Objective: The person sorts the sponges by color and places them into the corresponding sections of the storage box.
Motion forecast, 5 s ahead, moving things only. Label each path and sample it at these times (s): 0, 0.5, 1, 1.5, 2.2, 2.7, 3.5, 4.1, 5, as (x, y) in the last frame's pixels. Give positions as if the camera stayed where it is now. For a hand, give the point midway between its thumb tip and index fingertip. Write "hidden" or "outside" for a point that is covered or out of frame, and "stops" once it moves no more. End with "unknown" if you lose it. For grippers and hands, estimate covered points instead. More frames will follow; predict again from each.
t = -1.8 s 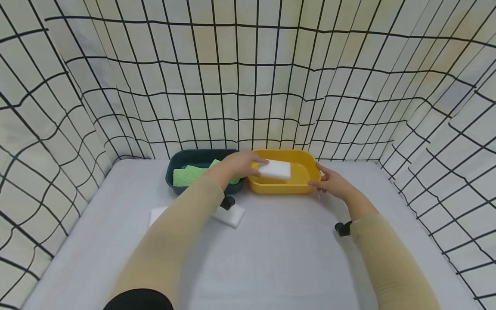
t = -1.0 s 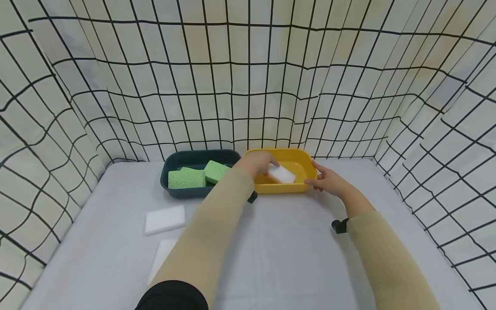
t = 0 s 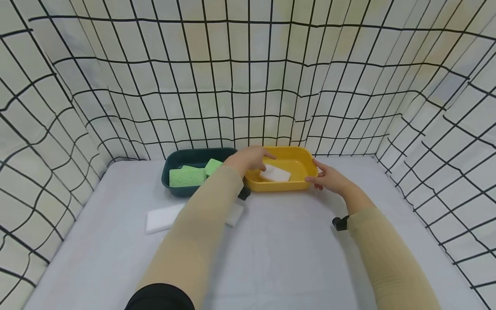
white rectangular sponge: (234, 214) (234, 214) (234, 214) (234, 214) (223, 215) (223, 214) (221, 216) (223, 216) (242, 191)
left hand: (261, 165) (256, 167) (231, 193) (212, 209) (210, 210) (208, 210) (202, 211) (203, 212) (220, 192)

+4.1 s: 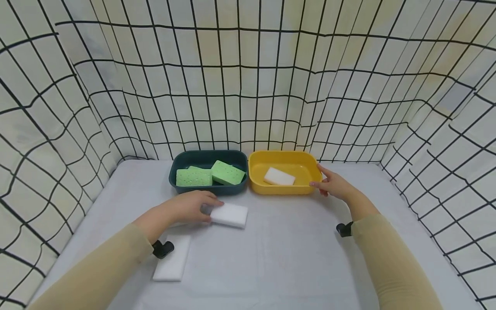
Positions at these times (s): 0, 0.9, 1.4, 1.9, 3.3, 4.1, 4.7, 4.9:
white rectangular sponge: (229, 215) (247, 192) (266, 175) (287, 170) (297, 175) stops
left hand: (208, 212) (226, 192) (246, 174) (267, 168) (275, 166) (256, 175) (221, 204) (202, 214)

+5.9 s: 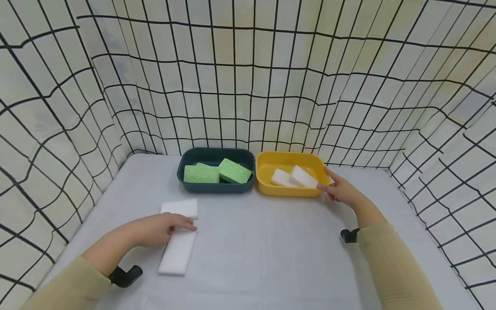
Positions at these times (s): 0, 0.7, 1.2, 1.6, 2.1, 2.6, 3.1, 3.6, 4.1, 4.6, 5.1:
white rectangular sponge: (177, 252) (178, 253) (181, 254) (195, 250) (197, 248) (198, 247) (203, 234) (227, 204) (260, 170) (271, 166) (275, 175)
left hand: (175, 230) (177, 232) (174, 237) (181, 239) (182, 238) (181, 239) (186, 228) (208, 200) (241, 168) (253, 163) (260, 169)

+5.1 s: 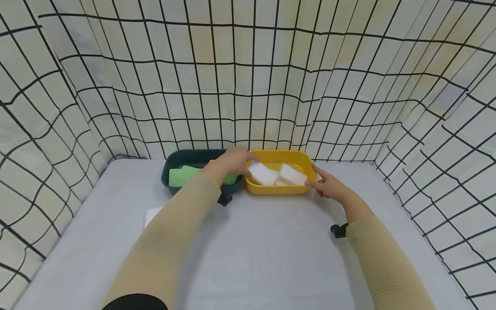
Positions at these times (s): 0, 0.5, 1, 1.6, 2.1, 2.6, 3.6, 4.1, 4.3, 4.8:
white rectangular sponge: (153, 216) (153, 216) (153, 216) (153, 216) (153, 216) (153, 216) (158, 217) (159, 217) (160, 217) (164, 220)
left hand: (247, 169) (249, 166) (249, 165) (238, 168) (213, 183) (161, 204) (142, 219) (145, 220) (145, 219) (150, 221)

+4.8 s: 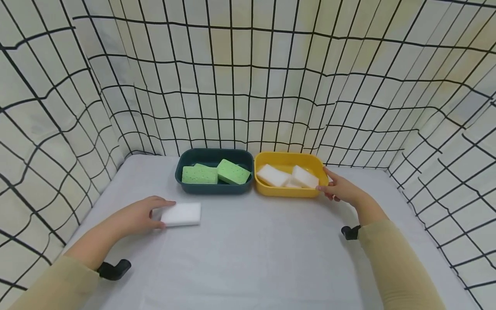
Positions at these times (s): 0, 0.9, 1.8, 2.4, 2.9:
white rectangular sponge: (181, 214) (212, 199) (260, 171) (278, 170) (276, 173)
left hand: (164, 216) (192, 200) (239, 171) (258, 169) (258, 170)

